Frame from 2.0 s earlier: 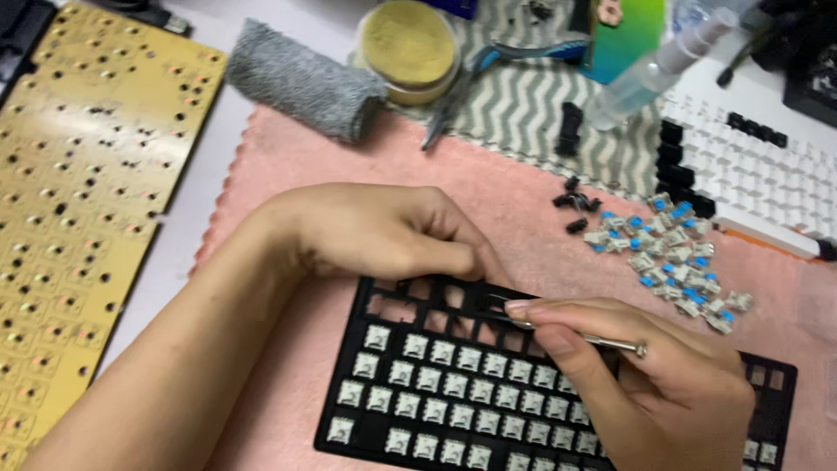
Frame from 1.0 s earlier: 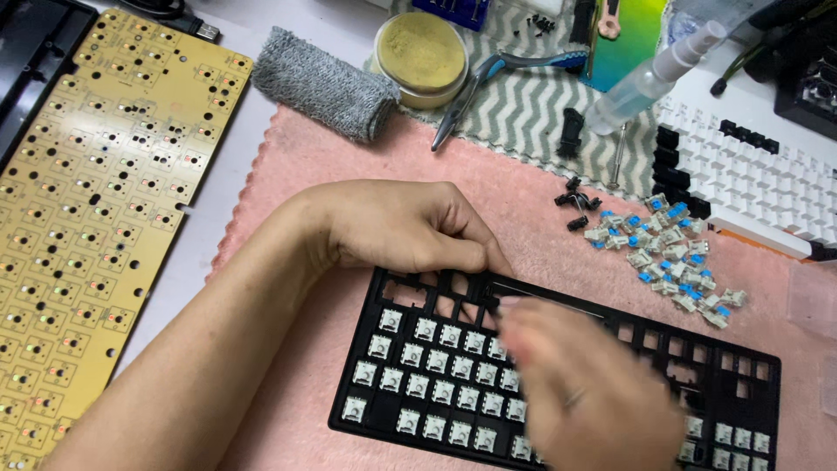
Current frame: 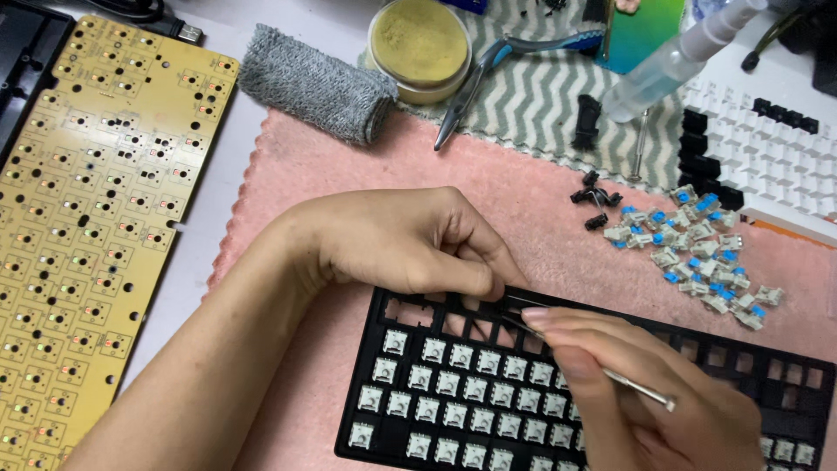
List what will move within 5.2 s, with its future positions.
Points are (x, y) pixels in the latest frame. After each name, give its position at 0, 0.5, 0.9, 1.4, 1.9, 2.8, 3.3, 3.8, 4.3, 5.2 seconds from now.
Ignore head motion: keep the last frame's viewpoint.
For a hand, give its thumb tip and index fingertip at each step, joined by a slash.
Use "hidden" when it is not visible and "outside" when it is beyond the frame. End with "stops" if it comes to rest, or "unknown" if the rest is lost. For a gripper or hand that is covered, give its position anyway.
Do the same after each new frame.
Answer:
black keyboard plate with switches: (588, 406) (586, 408) (582, 408) (581, 407) (587, 408) (648, 420) (653, 427) (662, 457) (645, 451) (639, 453)
small silver precision screwdriver: (588, 360) (578, 366) (570, 366) (558, 389) (539, 404) outside (744, 374) (782, 422) (776, 412) (758, 418)
long wire spacebar stabilizer: (556, 309) (556, 309) (556, 309) (556, 309) (556, 309) (556, 309) (585, 335) (585, 354) (578, 351) (575, 356)
left hand: (492, 298)/(533, 323) (487, 300)/(535, 322) (486, 300)/(529, 325) (487, 300)/(529, 323) (499, 314)/(522, 324) (505, 334)/(543, 342) (576, 358)/(600, 363) (552, 362)/(573, 359) (533, 379)/(558, 366) (531, 384)/(563, 386)
right hand: (576, 341)/(541, 340) (565, 342)/(534, 336) (560, 344)/(528, 339) (528, 373)/(516, 358) (507, 372)/(503, 364) outside/(791, 323) (694, 361)/(660, 333) (696, 377)/(702, 365) (686, 366)/(705, 383) (687, 398)/(677, 393)

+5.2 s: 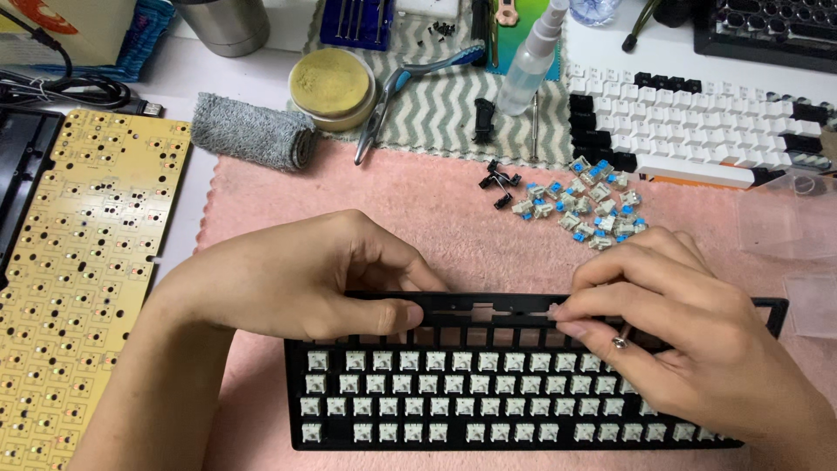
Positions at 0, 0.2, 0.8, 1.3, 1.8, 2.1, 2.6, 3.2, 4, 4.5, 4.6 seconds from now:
black keyboard plate with switches: (526, 375) (525, 376) (538, 384) (551, 391) (549, 385) (554, 387) (545, 377) (494, 348) (459, 347) (487, 349) (487, 349)
small silver precision screwdriver: (625, 332) (627, 333) (649, 353) (634, 350) (626, 350) (636, 344) (634, 307) (815, 284) (690, 339) (639, 286) (631, 289)
long wire spacebar stabilizer: (487, 313) (480, 307) (460, 288) (496, 142) (486, 166) (490, 171) stops
left hand: (420, 329)/(458, 331) (420, 333)/(462, 330) (426, 251)/(449, 297) (440, 187)/(454, 184) (465, 185)/(469, 166) (441, 188)/(451, 181) (365, 235)/(389, 293) (290, 264)/(317, 319) (276, 245)/(279, 243) (553, 445)/(514, 354) (571, 424)/(531, 344)
right hand: (572, 329)/(563, 326) (570, 328)/(560, 325) (594, 339)/(574, 326) (599, 324)/(569, 330) (606, 318)/(568, 331) (594, 320)/(577, 319) (582, 312)/(570, 300) (785, 274)/(753, 262) (674, 346)/(661, 345) (618, 298)/(625, 276) (616, 295)/(621, 274)

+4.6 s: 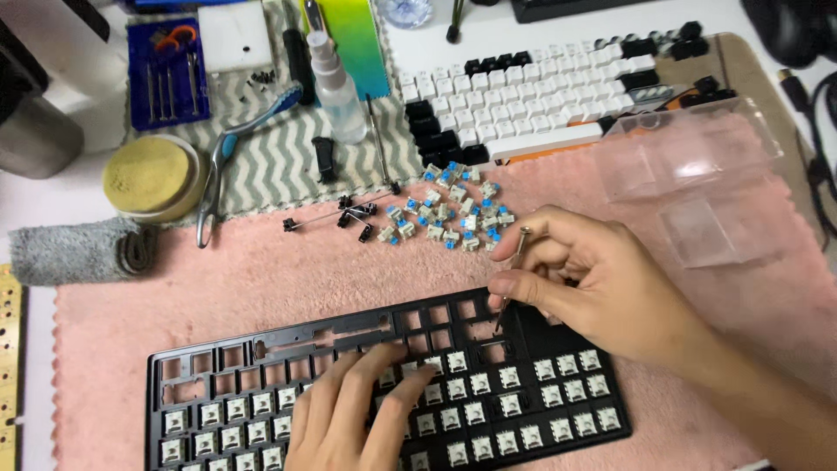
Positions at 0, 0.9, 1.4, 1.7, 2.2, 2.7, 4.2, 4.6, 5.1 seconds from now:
black keyboard plate with switches: (379, 396) (377, 399) (382, 398) (391, 393) (394, 388) (394, 388) (380, 391) (371, 411) (364, 409)
small silver precision screwdriver: (511, 280) (507, 288) (505, 289) (511, 295) (499, 285) (488, 284) (514, 281) (616, 321) (620, 381)
left hand: (474, 448)/(433, 368) (499, 469)/(435, 376) (504, 468)/(432, 378) outside/(430, 373) (499, 465)/(431, 364) (505, 386)/(479, 348) (507, 408)/(450, 279) (471, 410)/(462, 340) (464, 401)/(474, 341)
right hand: (499, 291)/(500, 267) (492, 299)/(497, 274) (484, 302)/(493, 289) (487, 317)/(501, 306) (484, 300)/(504, 294) (472, 308)/(461, 232) (499, 304)/(512, 199) (585, 327)/(612, 323) (600, 377)/(621, 386)

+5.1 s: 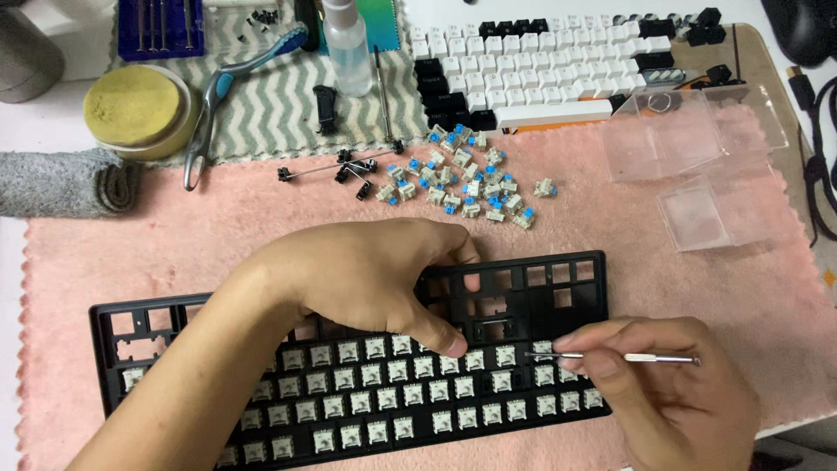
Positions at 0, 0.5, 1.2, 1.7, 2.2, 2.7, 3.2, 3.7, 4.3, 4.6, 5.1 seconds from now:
black keyboard plate with switches: (356, 366) (354, 361) (355, 362) (354, 357) (352, 364) (354, 365) (354, 365) (356, 360) (369, 366) (366, 366) (366, 383)
small silver precision screwdriver: (612, 356) (558, 360) (538, 377) (606, 385) (579, 383) (562, 396) (565, 402) (565, 409) (617, 405) (649, 375) (724, 351)
short black key stabilizer: (492, 327) (492, 327) (492, 327) (492, 327) (492, 327) (492, 327) (492, 327) hidden hidden hidden (509, 349)
left hand: (458, 365)/(470, 309) (454, 357)/(464, 309) (449, 353)/(462, 309) (451, 352)/(459, 310) (452, 353)/(489, 331) (455, 361)/(480, 338) (461, 360)/(494, 337) (502, 343)/(499, 323) (505, 340)/(505, 332) (505, 352)/(510, 339) (498, 370)/(517, 354)
right hand: (592, 351)/(613, 360) (538, 355)/(549, 356) (526, 363)/(523, 361) (587, 370)/(580, 373) (560, 371)/(570, 372) (536, 382)/(548, 386) (527, 376)/(545, 388) (524, 385)/(540, 384) (597, 405)/(612, 399) (628, 367)/(634, 365) (717, 339)/(679, 289)

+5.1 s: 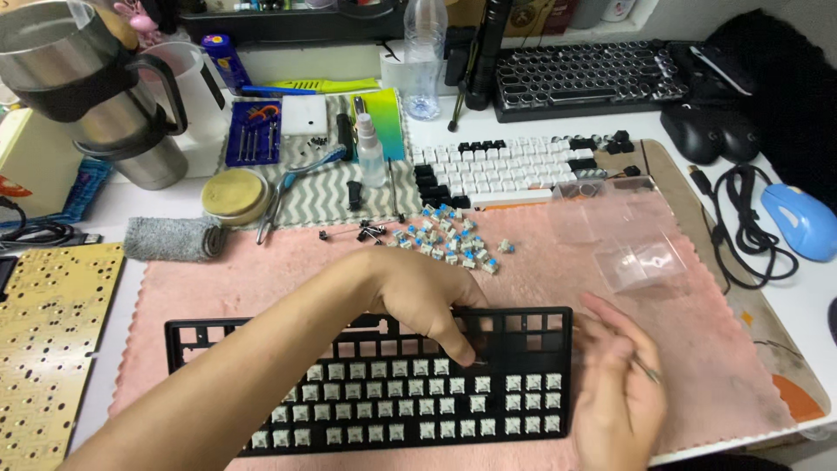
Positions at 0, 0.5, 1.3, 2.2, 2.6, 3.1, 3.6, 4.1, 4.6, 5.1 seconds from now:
black keyboard plate with switches: (369, 382) (368, 389) (384, 392) (374, 388) (361, 366) (370, 357) (372, 355) (371, 342) (368, 330) (368, 334)
small silver precision screwdriver: (634, 358) (616, 383) (614, 385) (602, 381) (636, 340) (623, 373) (609, 407) (556, 386) (542, 390) (546, 396)
short black key stabilizer: (476, 360) (473, 366) (371, 229) stops
left hand: (465, 370)/(484, 367) (511, 313)/(515, 353) (365, 234)/(378, 229) (395, 327)/(383, 325) (377, 310)/(342, 328) (371, 306)/(369, 300) (434, 397)/(406, 308) (466, 445)/(436, 300) (473, 416)/(446, 291) (475, 413)/(451, 298)
right hand: (623, 346)/(602, 317) (596, 355)/(590, 320) (591, 353)/(592, 320) (582, 347)/(579, 308) (603, 317)/(583, 289) outside/(715, 466) (651, 384)/(589, 393) (562, 366)/(542, 386) (548, 363)/(533, 391) (557, 371)/(541, 397)

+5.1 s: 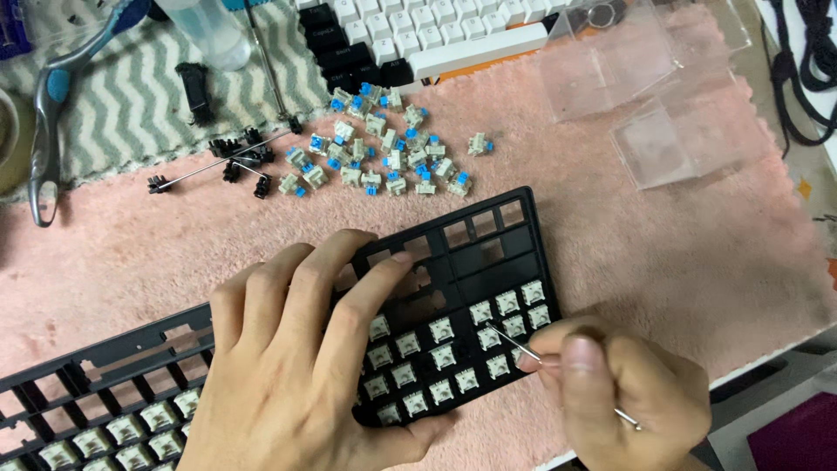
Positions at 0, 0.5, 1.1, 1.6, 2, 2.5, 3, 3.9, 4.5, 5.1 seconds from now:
black keyboard plate with switches: (268, 360) (276, 356) (294, 348) (295, 350) (278, 366) (282, 356) (297, 351) (295, 353) (301, 351) (291, 350)
small silver precision screwdriver: (562, 374) (590, 363) (595, 359) (608, 361) (584, 367) (639, 355) (626, 348) (626, 349) (619, 358) (629, 371)
left hand: (464, 424)/(402, 260) (470, 425)/(389, 236) stops
right hand: (579, 342)/(552, 368) (615, 334)/(588, 375) (586, 330)/(612, 397) (561, 306)/(628, 386) (561, 321)/(588, 397) (614, 302)/(666, 392) (591, 296)/(641, 378) (590, 298)/(624, 379) (587, 312)/(635, 384) (592, 326)/(633, 404)

